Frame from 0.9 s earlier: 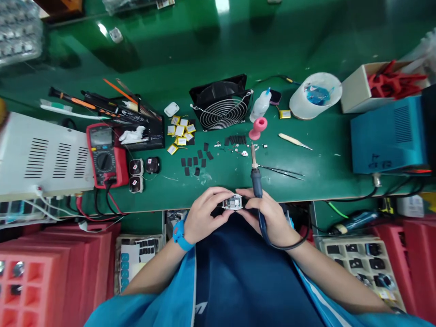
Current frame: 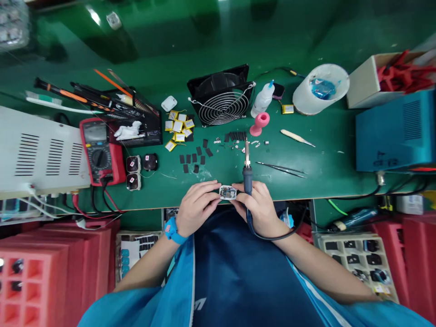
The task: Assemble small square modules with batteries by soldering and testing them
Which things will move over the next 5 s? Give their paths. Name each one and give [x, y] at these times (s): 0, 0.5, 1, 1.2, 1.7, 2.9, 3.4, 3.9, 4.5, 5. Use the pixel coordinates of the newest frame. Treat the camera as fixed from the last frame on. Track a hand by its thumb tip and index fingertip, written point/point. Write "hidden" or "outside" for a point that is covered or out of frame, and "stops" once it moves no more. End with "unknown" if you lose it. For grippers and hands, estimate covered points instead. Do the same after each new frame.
soldering iron with dark blue handle: [247, 180] [248, 180] [250, 180] [290, 165] [290, 169] [248, 191] [247, 191] [248, 191] [268, 189] [295, 217]
black tweezers: [281, 168] [281, 168] [281, 168] [281, 168] [265, 187] [203, 207] [203, 206] [203, 205] stops
right hand: [233, 199]/[232, 199] [234, 199]/[230, 198] [234, 200]/[233, 198] [259, 186]/[263, 187] [261, 189]/[264, 198] [235, 210]/[235, 215] [237, 209]/[233, 213] [237, 209]/[233, 213] [266, 229]/[256, 190] [269, 216]/[273, 206]

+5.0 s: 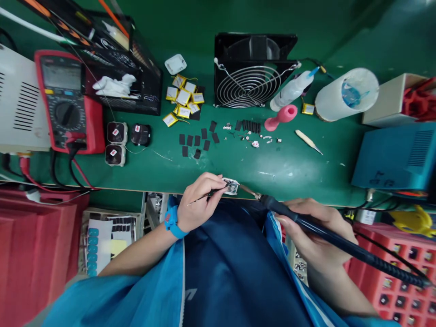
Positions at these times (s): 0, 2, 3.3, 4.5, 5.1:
soldering iron with dark blue handle: [307, 224] [307, 223] [282, 206] [318, 230] [294, 224]
black tweezers: [206, 194] [210, 199] [215, 198] [205, 189] [204, 189]
right hand: [275, 218]/[284, 210] [276, 213]/[283, 213] [267, 210]/[266, 205] [283, 224]/[290, 213] [267, 214]/[268, 213]

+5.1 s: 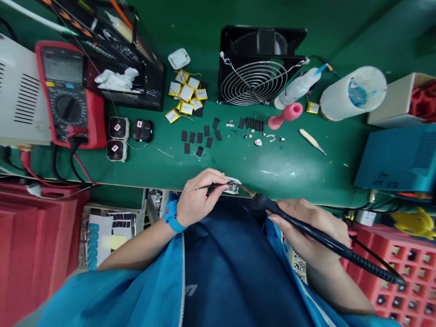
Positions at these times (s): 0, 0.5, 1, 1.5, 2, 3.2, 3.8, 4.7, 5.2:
soldering iron with dark blue handle: [296, 223] [294, 222] [296, 214] [251, 178] [250, 179] [254, 178] [320, 218] [287, 209] [287, 209]
black tweezers: [208, 186] [208, 186] [204, 183] [198, 192] [207, 185] [207, 186] [210, 188] [209, 190] [207, 191]
left hand: [227, 186]/[226, 185] [228, 187]/[228, 185] [225, 185]/[225, 182] [216, 191]/[217, 191] [222, 190]/[227, 189] [222, 189]/[228, 189] [222, 191]/[226, 190] stops
right hand: [269, 213]/[270, 212] [268, 211]/[267, 208] [278, 212]/[280, 202] [236, 194]/[234, 196] [237, 193]/[233, 193] [239, 196]/[236, 194] [286, 214]/[298, 200] [262, 206]/[271, 205] [260, 206]/[269, 204]

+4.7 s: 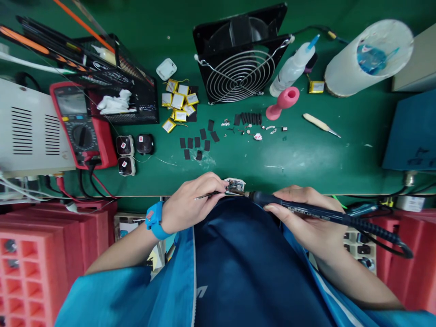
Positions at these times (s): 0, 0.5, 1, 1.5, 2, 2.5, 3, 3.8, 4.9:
soldering iron with dark blue handle: [293, 206] [293, 207] [318, 206] [310, 207] [312, 212] [259, 197] [307, 216] [291, 211] [295, 194]
black tweezers: [210, 193] [209, 195] [206, 194] [205, 194] [210, 201] [210, 201] [212, 202] [211, 201] [201, 192]
right hand: [266, 205]/[274, 204] [265, 205]/[272, 203] [288, 203]/[298, 205] [289, 204]/[301, 205] [289, 208]/[294, 197] [254, 228]/[247, 210] [282, 214]/[287, 204] [267, 207]/[272, 206] [283, 203]/[276, 195]

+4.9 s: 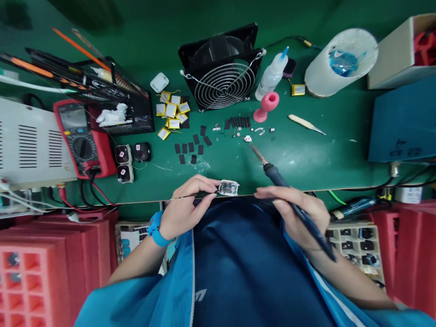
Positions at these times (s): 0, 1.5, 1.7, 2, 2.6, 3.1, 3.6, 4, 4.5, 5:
soldering iron with dark blue handle: [286, 191] hidden outside outside stops
black tweezers: [195, 194] [185, 175] [176, 166] [269, 198] [281, 190] [265, 206] [262, 208] [273, 205] [268, 206] [274, 202]
left hand: [214, 194]/[214, 195] [207, 173]/[201, 170] [199, 172]/[201, 172] [244, 192]/[252, 189] [226, 196]/[216, 200] [224, 196]/[216, 201] [225, 197]/[227, 191] [225, 195]/[231, 189] stops

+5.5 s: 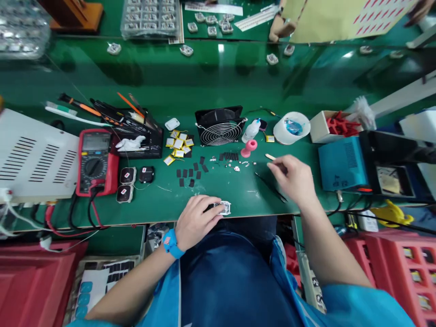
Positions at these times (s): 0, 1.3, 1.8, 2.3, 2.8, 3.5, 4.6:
clear squeeze bottle with blue nozzle: [251, 131] [251, 131] [260, 133] [257, 200] [248, 206] [247, 208] [260, 194]
right hand: [267, 163]/[270, 167] [250, 160]/[246, 162] [253, 138]/[262, 130] [252, 208]/[253, 197] [246, 212]/[243, 202] [246, 213]/[240, 203] [256, 197]/[257, 187]

